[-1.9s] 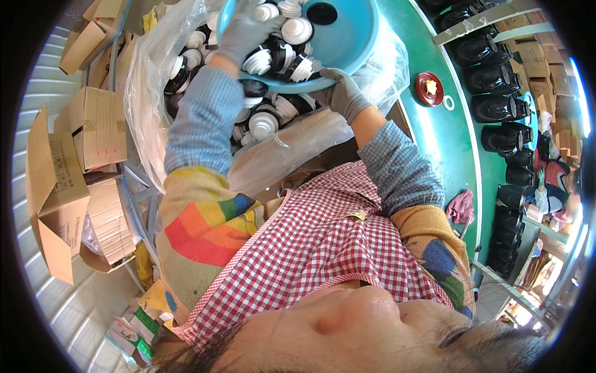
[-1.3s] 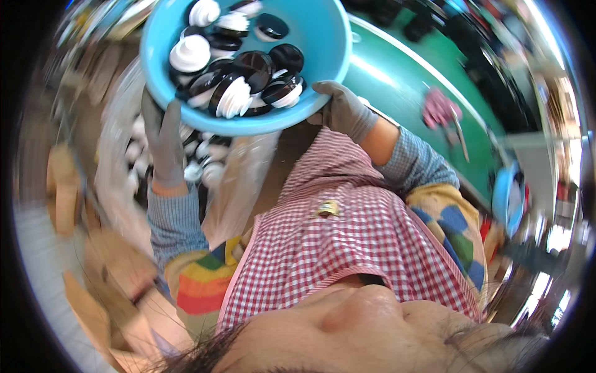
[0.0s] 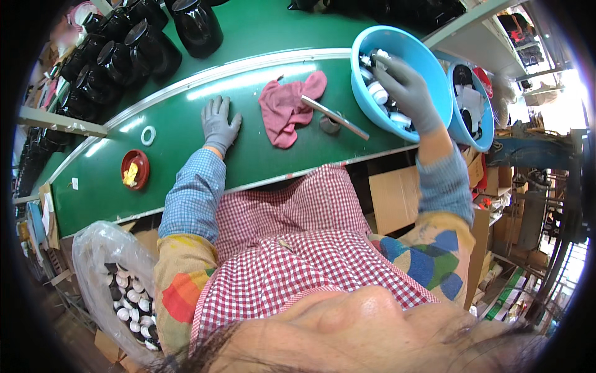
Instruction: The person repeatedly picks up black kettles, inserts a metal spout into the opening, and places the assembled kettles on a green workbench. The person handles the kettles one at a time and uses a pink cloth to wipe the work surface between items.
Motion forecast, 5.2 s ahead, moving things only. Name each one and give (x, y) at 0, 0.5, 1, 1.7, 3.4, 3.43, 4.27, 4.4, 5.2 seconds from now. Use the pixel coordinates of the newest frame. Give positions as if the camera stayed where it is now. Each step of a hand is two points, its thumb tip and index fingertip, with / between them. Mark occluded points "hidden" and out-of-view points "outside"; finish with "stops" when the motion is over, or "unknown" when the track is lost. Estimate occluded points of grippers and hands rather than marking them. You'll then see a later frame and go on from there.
glossy black kettle: (309, 4) (298, 4) (278, 13) (272, 260) (275, 232) (282, 232) (297, 253) stops
round black kettle base: hidden hidden hidden hidden (401, 258) (391, 255) (340, 243) (344, 235) (344, 236)
left hand: (237, 115)/(226, 98) (238, 124)/(227, 106) (235, 106)/(227, 94) (259, 212)/(288, 200) (276, 230)/(284, 209) (282, 232)/(290, 212) (268, 235)/(286, 222) (249, 231)/(260, 217) (253, 234)/(259, 219)
right hand: (377, 77)/(376, 56) outside (334, 11)/outside (337, 282)/(323, 292) (398, 295)/(401, 245) (388, 292)/(396, 242) (339, 270)/(337, 216) (350, 228)/(322, 213) (329, 231)/(321, 208)

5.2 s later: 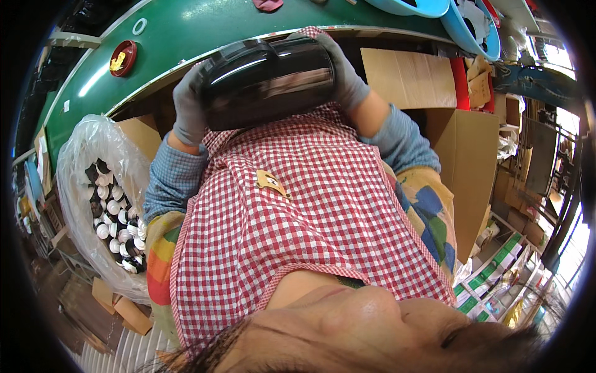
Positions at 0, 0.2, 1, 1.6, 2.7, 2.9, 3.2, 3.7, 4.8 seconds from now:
glossy black kettle: (267, 84) (253, 78) (247, 75) (233, 75) (267, 86) (261, 82) (257, 98) (273, 84) (272, 114)
round black kettle base: (330, 69) (314, 65) (309, 59) hidden hidden hidden hidden (272, 53) (270, 96)
metal T-handle tool with conical head: outside outside outside outside outside outside outside outside (259, 62)
left hand: (213, 75)/(221, 58) (209, 77)/(216, 63) (200, 73)/(207, 58) (197, 56)/(203, 37) (271, 113)/(268, 82) (266, 103)/(244, 50) (262, 72)/(253, 60) (256, 126)/(249, 114) (239, 61)/(246, 56)
right hand: (309, 61)/(297, 36) (308, 83)/(303, 31) (303, 51)/(294, 28) (305, 38)/(295, 1) (283, 106)/(267, 84) (298, 54)/(285, 33) (284, 46)/(266, 23) outside (292, 74)/(275, 52)

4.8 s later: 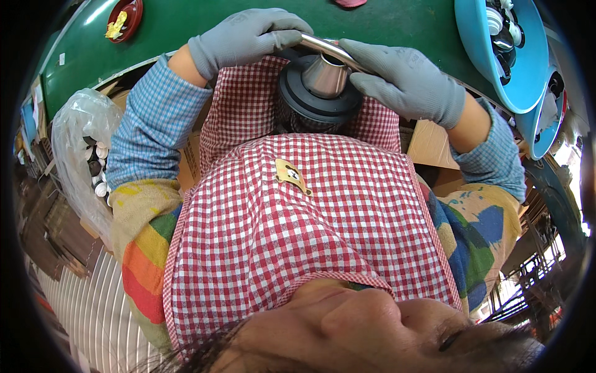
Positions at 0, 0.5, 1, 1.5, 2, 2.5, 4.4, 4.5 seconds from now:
glossy black kettle: (317, 114) (317, 114) (317, 114) (317, 114) (317, 114) (317, 114) (303, 84) (301, 85)
round black kettle base: (319, 93) (316, 101) (318, 92) (292, 75) (329, 103) (329, 101) hidden hidden
metal T-handle tool with conical head: (328, 63) (321, 75) (333, 74) (329, 47) (334, 65) (334, 70) (374, 5) (374, 5)
left hand: (296, 38)/(304, 31) (298, 36)/(293, 44) outside (367, 123)/(367, 117) (308, 64)/(316, 38) (315, 62)/(309, 58) (288, 65)/(293, 46) (292, 67)/(298, 47)
right hand: (355, 83)/(343, 44) (344, 125)/(312, 72) (405, 48)/(324, 11) (302, 26)/(286, 36) (335, 77)/(357, 55) (359, 66)/(324, 18) (336, 98)/(356, 52) (340, 111)/(351, 60)

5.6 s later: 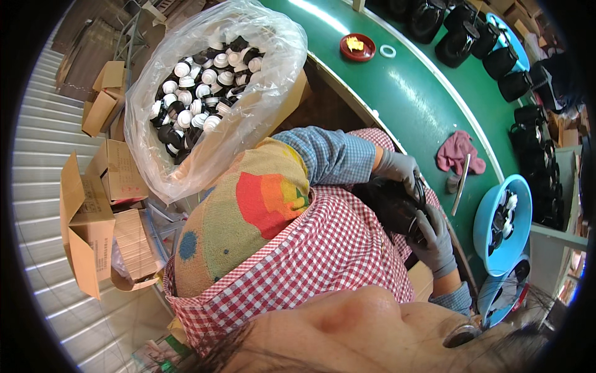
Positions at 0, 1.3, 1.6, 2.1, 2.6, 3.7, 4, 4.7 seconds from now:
glossy black kettle: (389, 203) (403, 197) (476, 111) (485, 79) stops
glossy black kettle: hidden hidden (525, 138) (525, 138) (518, 138) (410, 153) (403, 124) (419, 150)
black-and-white screw stopper: (418, 227) (424, 210) (484, 89) hidden hidden hidden hidden hidden
left hand: (413, 200)/(413, 192) (389, 200)/(396, 187) (451, 86)/(454, 85) (480, 72)/(473, 66) (433, 119)/(440, 110) (412, 150)/(429, 166) (407, 144)/(416, 158) (420, 146)/(431, 150)
right hand: (412, 238)/(419, 212) (426, 204)/(430, 195) (480, 194)/(481, 187) (522, 147)/(532, 144) (529, 142)/(532, 140) (433, 256)/(450, 245) (417, 337)/(417, 334) (408, 296)/(408, 315)

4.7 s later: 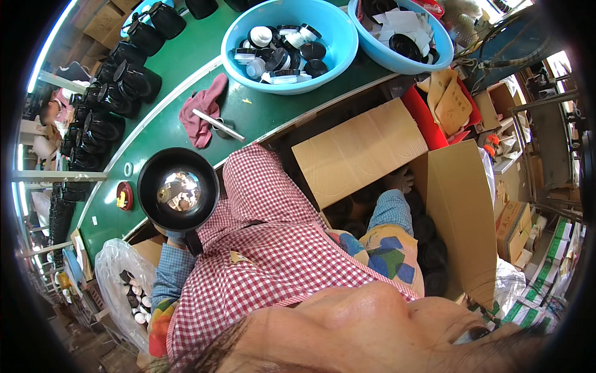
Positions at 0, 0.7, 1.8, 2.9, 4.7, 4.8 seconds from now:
glossy black kettle: (179, 191) (196, 209) (209, 211) (207, 204) (228, 216) (228, 213)
round black kettle base: hidden (261, 198) (253, 178) (250, 186) hidden hidden
left hand: (176, 189)/(186, 171) (206, 210)/(207, 179) (173, 212)/(177, 198) (181, 204)/(177, 189) (223, 230)/(218, 216) (213, 230)/(211, 217)
right hand: (384, 166)/(409, 165) (269, 241)/(255, 164) (238, 169)/(230, 159) (237, 173)/(228, 150) (232, 212)/(221, 199) (232, 201)/(225, 190)

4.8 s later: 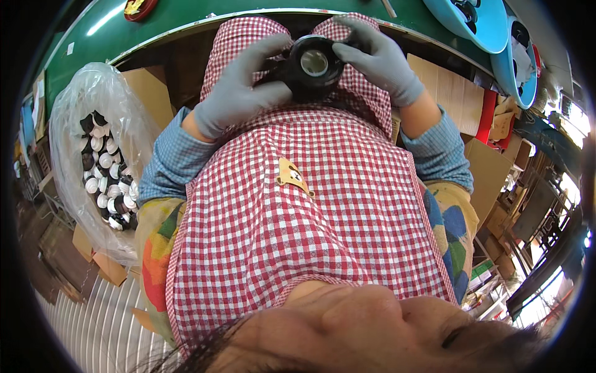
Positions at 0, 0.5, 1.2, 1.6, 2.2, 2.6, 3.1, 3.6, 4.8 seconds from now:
glossy black kettle: (312, 69) (275, 26) (311, 98) (311, 98) (311, 98) (311, 98) (311, 98) (299, 86) (295, 73)
round black kettle base: hidden outside (317, 67) (327, 84) (306, 64) (285, 57) (318, 78) (304, 51) hidden
metal T-handle tool with conical head: (386, 7) (386, 7) (329, 36) (325, 63) (318, 54) (306, 34) (322, 64) outside (384, 5)
left hand: (284, 79)/(287, 62) (252, 61)/(256, 49) (289, 19)/(301, 0) (305, 81)/(310, 47) (316, 16)/(322, 5) (371, 110)/(361, 96) (273, 62)/(258, 84) (254, 111)/(271, 106) (287, 60)/(296, 41)
right hand: (333, 59)/(324, 41) (355, 49)/(355, 28) (365, 46)/(345, 21) (341, 53)/(318, 26) (405, 63)/(309, 7) outside (347, 68)/(352, 57) (396, 2)/(400, 1) (351, 84)/(351, 28)

